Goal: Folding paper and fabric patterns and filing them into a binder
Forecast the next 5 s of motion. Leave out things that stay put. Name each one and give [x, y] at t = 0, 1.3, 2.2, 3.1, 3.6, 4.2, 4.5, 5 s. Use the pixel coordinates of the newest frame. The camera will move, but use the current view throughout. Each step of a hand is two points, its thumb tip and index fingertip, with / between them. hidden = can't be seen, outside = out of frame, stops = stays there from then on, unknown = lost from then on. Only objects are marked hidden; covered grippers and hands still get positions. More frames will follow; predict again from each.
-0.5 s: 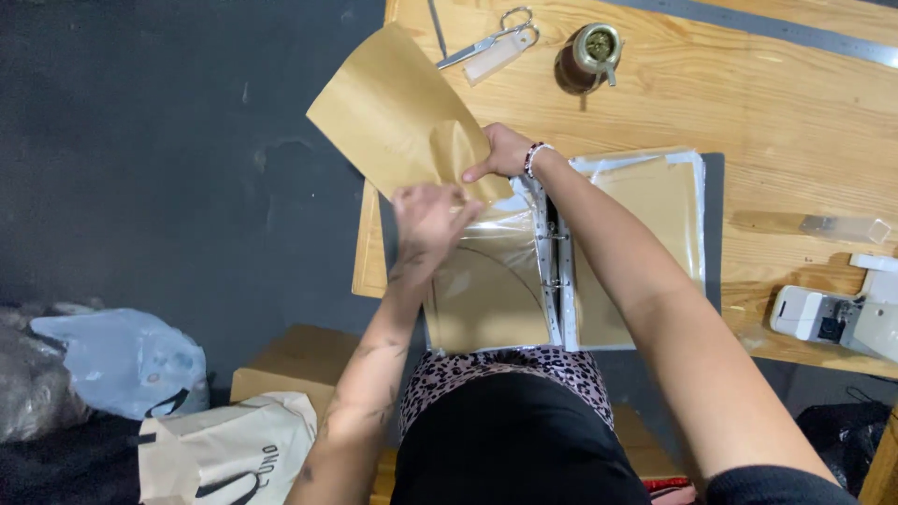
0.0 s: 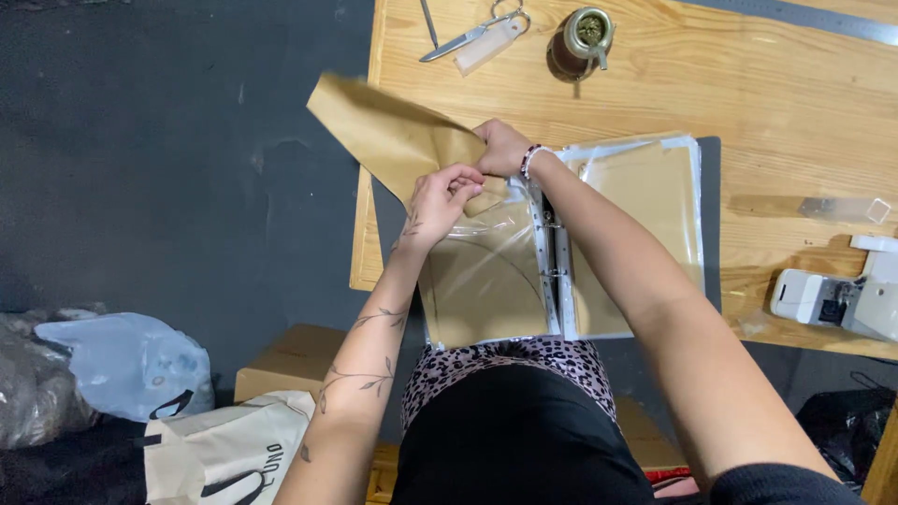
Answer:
brown paper pattern sheet: [407, 143] [435, 132] [453, 141] [466, 195] [472, 222] [476, 234] stops
left hand: [480, 191]/[483, 182] [413, 168]/[401, 147] [413, 163]/[409, 150] [411, 163]/[405, 132] [403, 171]/[404, 147] [415, 167]/[416, 151] [413, 170]/[421, 155] [429, 187]/[427, 145]
right hand: [471, 177]/[471, 163] [485, 149]/[483, 128] [496, 151]/[501, 141] [503, 155]/[510, 127] [510, 159]/[504, 134] [509, 158]/[498, 140] [511, 162]/[502, 148] [487, 175]/[482, 153]

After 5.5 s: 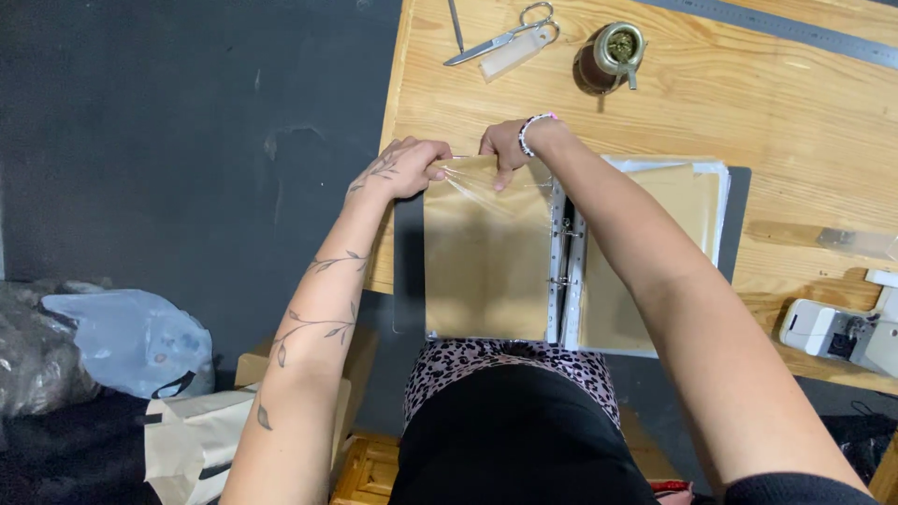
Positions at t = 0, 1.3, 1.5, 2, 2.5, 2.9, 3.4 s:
brown paper pattern sheet: [487, 248] [487, 253] [487, 253] [487, 253] [495, 262] [656, 338] hidden
grey ring binder with plastic sleeves: [565, 255] [565, 255] [565, 255] [565, 255] [573, 264] [600, 292] [596, 288]
left hand: [446, 176]/[445, 169] [446, 171]/[451, 139] [443, 164]/[446, 152] [409, 203]/[416, 203] [462, 258]/[441, 261] [675, 334]/[650, 282] [720, 347]/[682, 321]
right hand: [500, 193]/[491, 176] [499, 144]/[502, 127] [518, 193]/[521, 166] [602, 230]/[607, 222] [713, 273]/[747, 267] [727, 272]/[715, 274] [711, 312]/[726, 289]

